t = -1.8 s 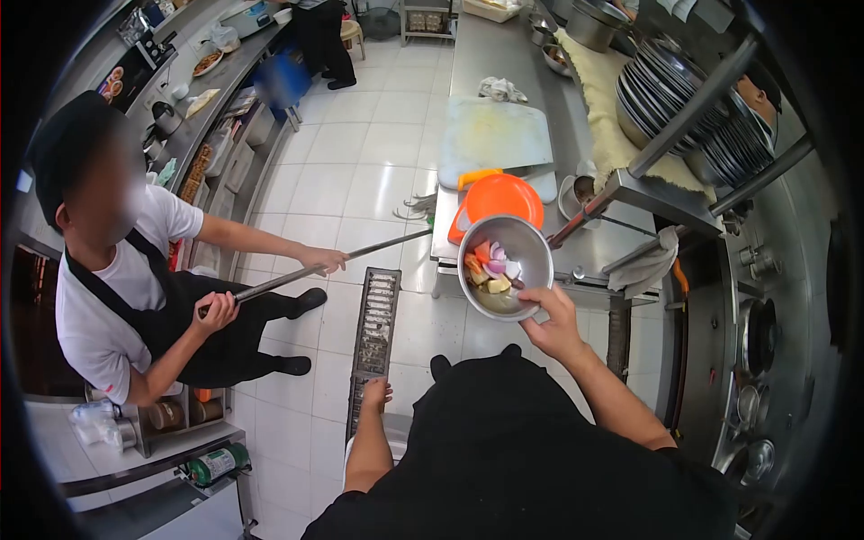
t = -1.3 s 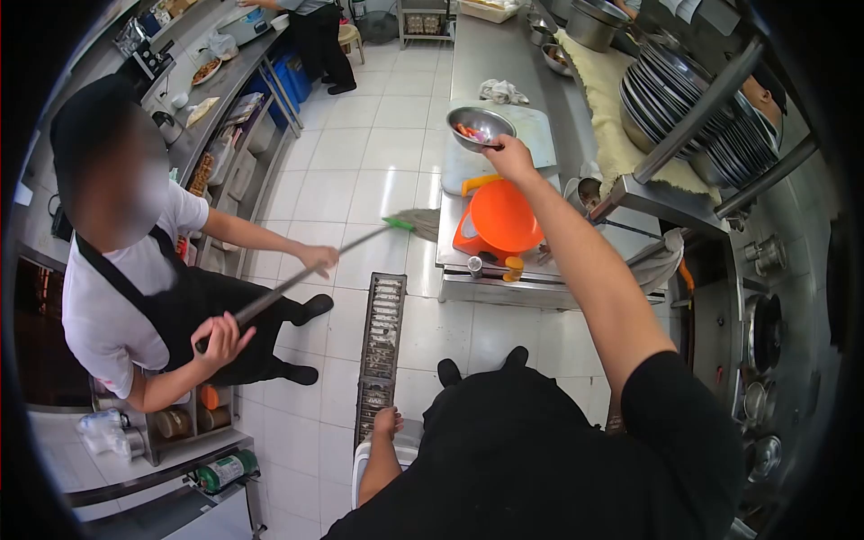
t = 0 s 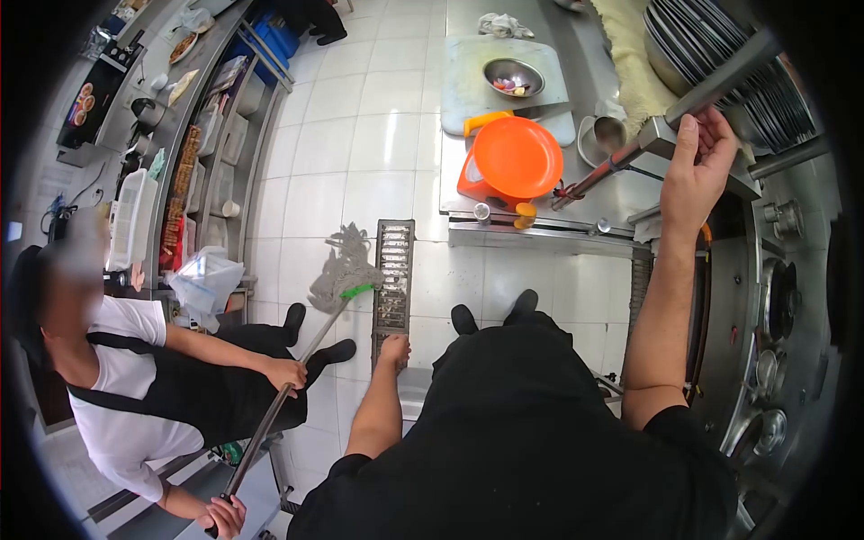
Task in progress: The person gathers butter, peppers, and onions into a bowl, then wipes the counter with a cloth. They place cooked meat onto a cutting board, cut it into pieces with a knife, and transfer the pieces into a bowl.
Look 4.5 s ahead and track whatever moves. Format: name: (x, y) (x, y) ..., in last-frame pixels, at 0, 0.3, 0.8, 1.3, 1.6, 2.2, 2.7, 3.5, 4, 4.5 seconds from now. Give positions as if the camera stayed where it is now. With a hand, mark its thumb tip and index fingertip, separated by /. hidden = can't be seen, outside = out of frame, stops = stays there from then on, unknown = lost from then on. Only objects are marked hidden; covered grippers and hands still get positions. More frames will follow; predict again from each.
small steel bowl of chopped vegetables: (513, 78) (513, 78) (513, 78) (513, 78) (513, 78) (513, 78) (513, 78) (482, 0) outside outside
left hand: (408, 335)/(408, 339) (406, 351)/(407, 354) (376, 329)/(374, 332) (313, 248)/(314, 252) (292, 219)/(292, 223) (302, 180)/(299, 186) (341, 110)/(340, 114) outside outside outside
right hand: (687, 118)/(707, 111) (660, 102)/(699, 102) (669, 108)/(704, 110) (673, 95)/(711, 110) (504, 13)/(547, 2) (425, 81)/(459, 65) (473, 81)/(496, 82) outside outside unknown

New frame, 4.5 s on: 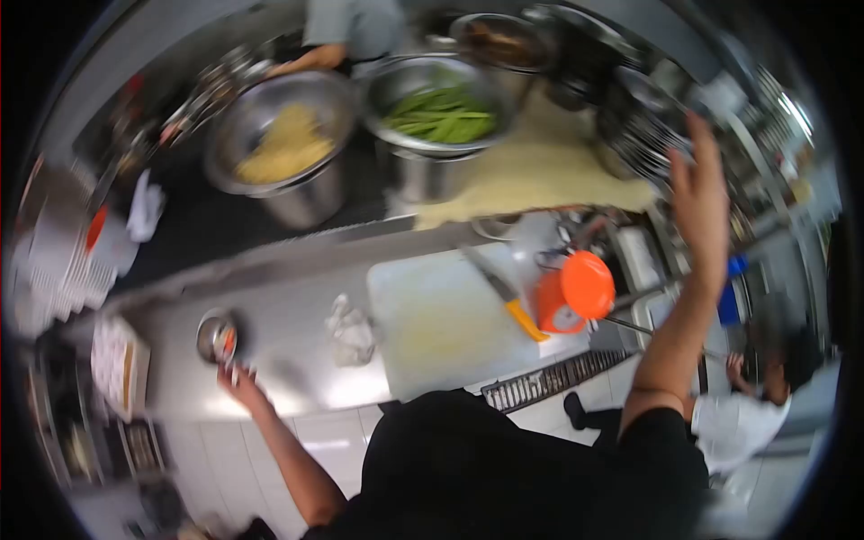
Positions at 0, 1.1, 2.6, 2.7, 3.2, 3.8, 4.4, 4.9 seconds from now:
small steel bowl of chopped vegetables: (217, 339) (210, 346) (210, 346) (210, 346) (217, 328) (155, 389) (181, 314) (216, 264)
white paper tub: hidden (159, 393) (159, 393) (159, 393) (159, 393) (159, 393) (192, 334) hidden
large empty steel bowl: hidden (496, 354) (271, 290) stops
steel meat bowl: hidden (232, 274) (396, 308) (415, 313) (432, 310) (437, 310) stops
left hand: (237, 363)/(223, 362) (256, 287)/(252, 284) (379, 372)/(366, 359) (327, 368)/(308, 360) (216, 351)/(214, 359) (160, 397)/(164, 402) (189, 320)/(187, 331) (225, 270)/(223, 278)
right hand: (673, 151)/(683, 118) (562, 361)/(571, 325) (434, 315)/(430, 309) (451, 318)/(448, 313) (474, 308)/(466, 311) (480, 307)/(470, 310) stops

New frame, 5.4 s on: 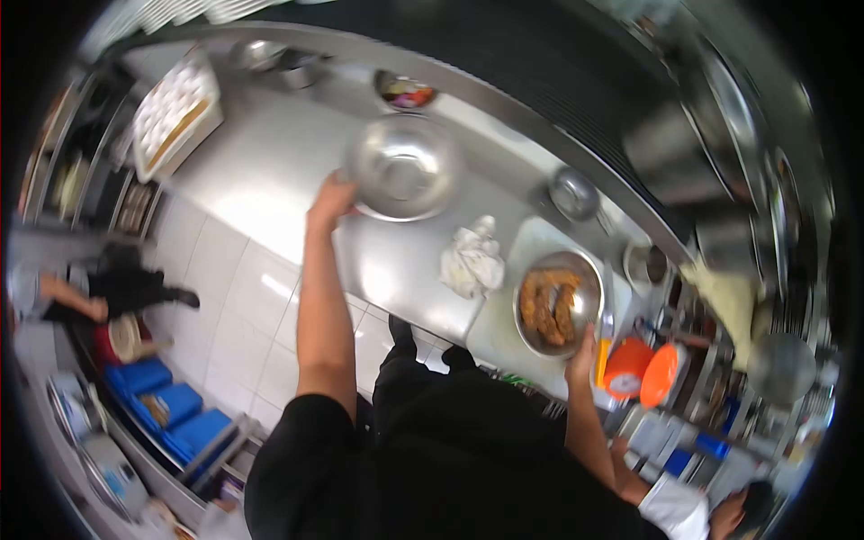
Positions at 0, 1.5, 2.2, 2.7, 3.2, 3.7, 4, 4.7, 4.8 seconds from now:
large empty steel bowl: (402, 167) (478, 233) (319, 94) (346, 70) stops
steel meat bowl: (559, 304) hidden (326, 135) (357, 100) hidden hidden hidden hidden hidden
small empty steel bowl: (574, 193) (574, 193) (575, 193) (576, 191) (560, 212) (636, 310) (689, 365) hidden hidden
white cloth: (473, 259) (473, 259) (473, 259) (473, 259) (473, 259) (473, 259) (481, 261) (481, 248) (490, 254)
left hand: (357, 181)/(353, 174) (417, 241)/(421, 229) (295, 129)/(300, 123) (321, 94)/(331, 92) (348, 117)/(343, 111) (451, 293)/(462, 261) (469, 309)/(476, 286) (486, 275)/(476, 258) (490, 282)/(483, 265)
right hand: (591, 327)/(581, 319) (539, 273)/(532, 272) (584, 222)/(600, 206) (587, 221)/(590, 206) (571, 213)/(581, 212) (640, 377)/(654, 360) (677, 431)/(694, 420) (793, 403)/(802, 402) (747, 405)/(752, 395)

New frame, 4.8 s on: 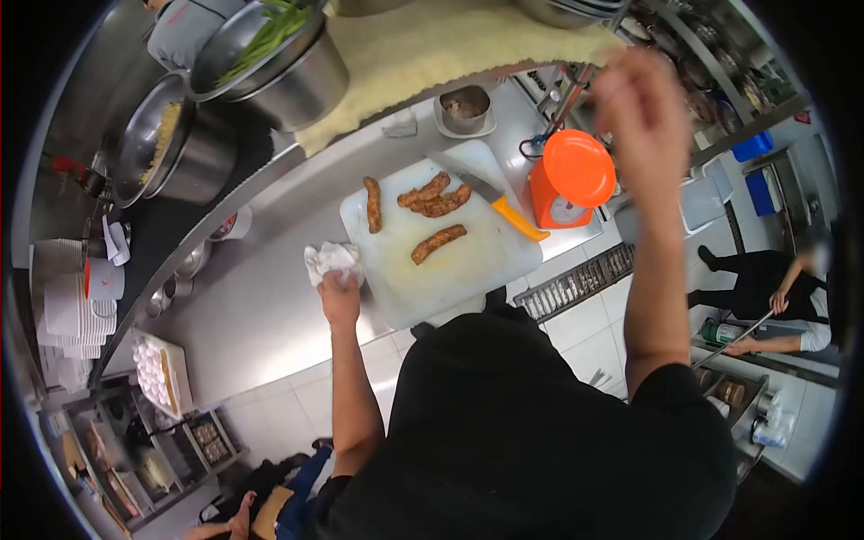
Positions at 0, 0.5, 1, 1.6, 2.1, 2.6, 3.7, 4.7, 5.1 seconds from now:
white cloth: (332, 262) (345, 261) (332, 253) (336, 257) (297, 284) (297, 309) (299, 306) (302, 334) (313, 320)
yellow-handled knife: (491, 197) (479, 189) (479, 199) (524, 209) (504, 208) (522, 244) (308, 271) (305, 287) (312, 273)
left hand: (353, 275)/(339, 271) (443, 255)/(430, 227) (351, 249)/(310, 250) (348, 252)/(332, 249) (279, 274)/(289, 261) (277, 306)/(286, 290) (292, 288)/(308, 264) (289, 307)/(299, 285) (310, 291)/(321, 273)
right hand: (596, 86)/(595, 68) (502, 218)/(504, 186) (509, 226)/(506, 207) (533, 232)/(537, 219) (518, 241)/(524, 226) (538, 279)/(543, 266) (348, 301)/(349, 296) (352, 307)/(355, 301) (355, 294)/(359, 287)

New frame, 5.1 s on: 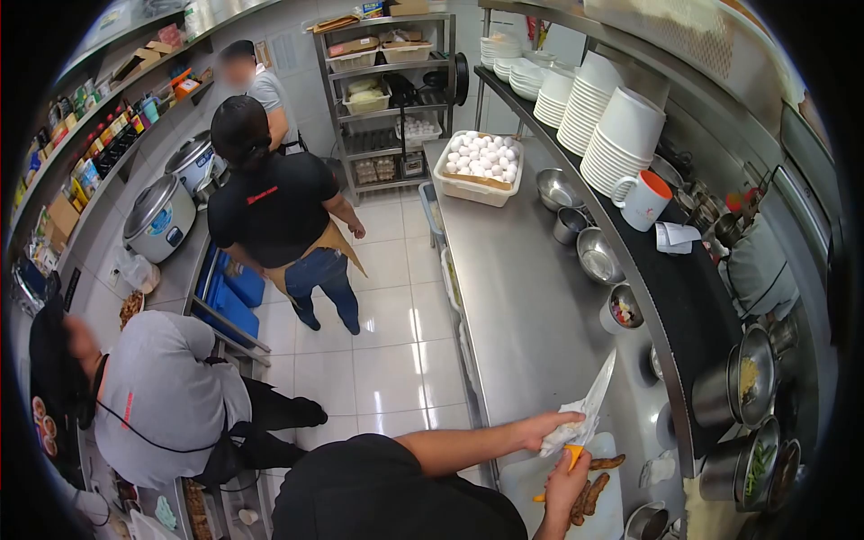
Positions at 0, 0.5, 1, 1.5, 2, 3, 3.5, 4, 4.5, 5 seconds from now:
white cloth: (570, 425) (567, 424) (569, 397) (561, 363) (573, 412) stops
yellow-handled knife: (589, 412) (588, 408) (564, 428) (560, 475) (612, 531) (612, 537) hidden hidden hidden hidden
left hand: (583, 417)/(590, 424) (585, 425)/(591, 416) (583, 397)/(584, 390) (574, 359)/(574, 353) (567, 424)/(573, 410) (559, 431)/(574, 416) stops
right hand: (568, 452)/(570, 454) (566, 448)/(566, 451) (554, 462)/(555, 464) (552, 522)/(557, 513) outside (585, 497)/(596, 500) (587, 494)/(596, 496) (588, 461)/(596, 463) (595, 455)/(601, 457) (593, 470)/(599, 473)

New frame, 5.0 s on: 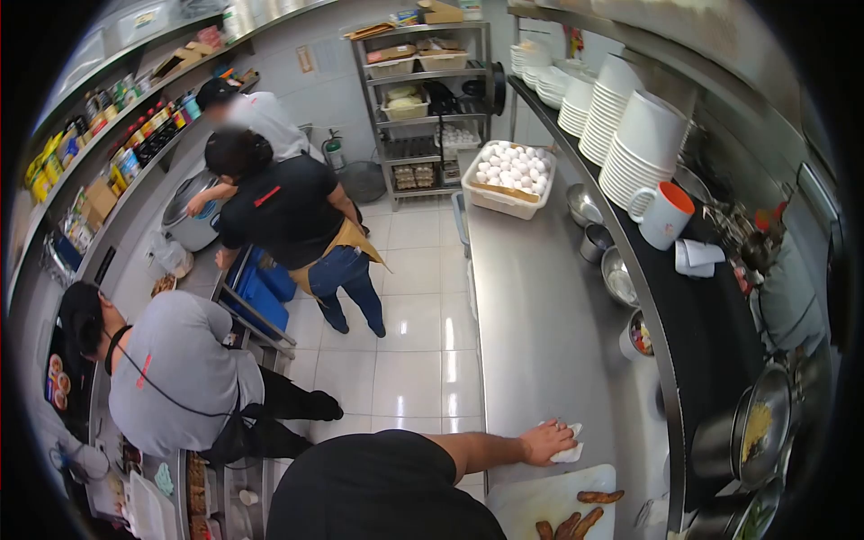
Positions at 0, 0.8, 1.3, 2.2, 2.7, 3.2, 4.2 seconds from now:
white cloth: (568, 444) (576, 420) stops
strip of cooked meat: (587, 522) (587, 522) (587, 522) outside outside stops
strip of cooked meat: (567, 526) (567, 526) (572, 537) (569, 505) stops
left hand: (553, 461)/(573, 443) (583, 453)/(599, 420) (546, 539)/(573, 534) (581, 529)/(580, 537) outside stops
right hand: (585, 504)/(592, 507) outside outside outside outside outside outside

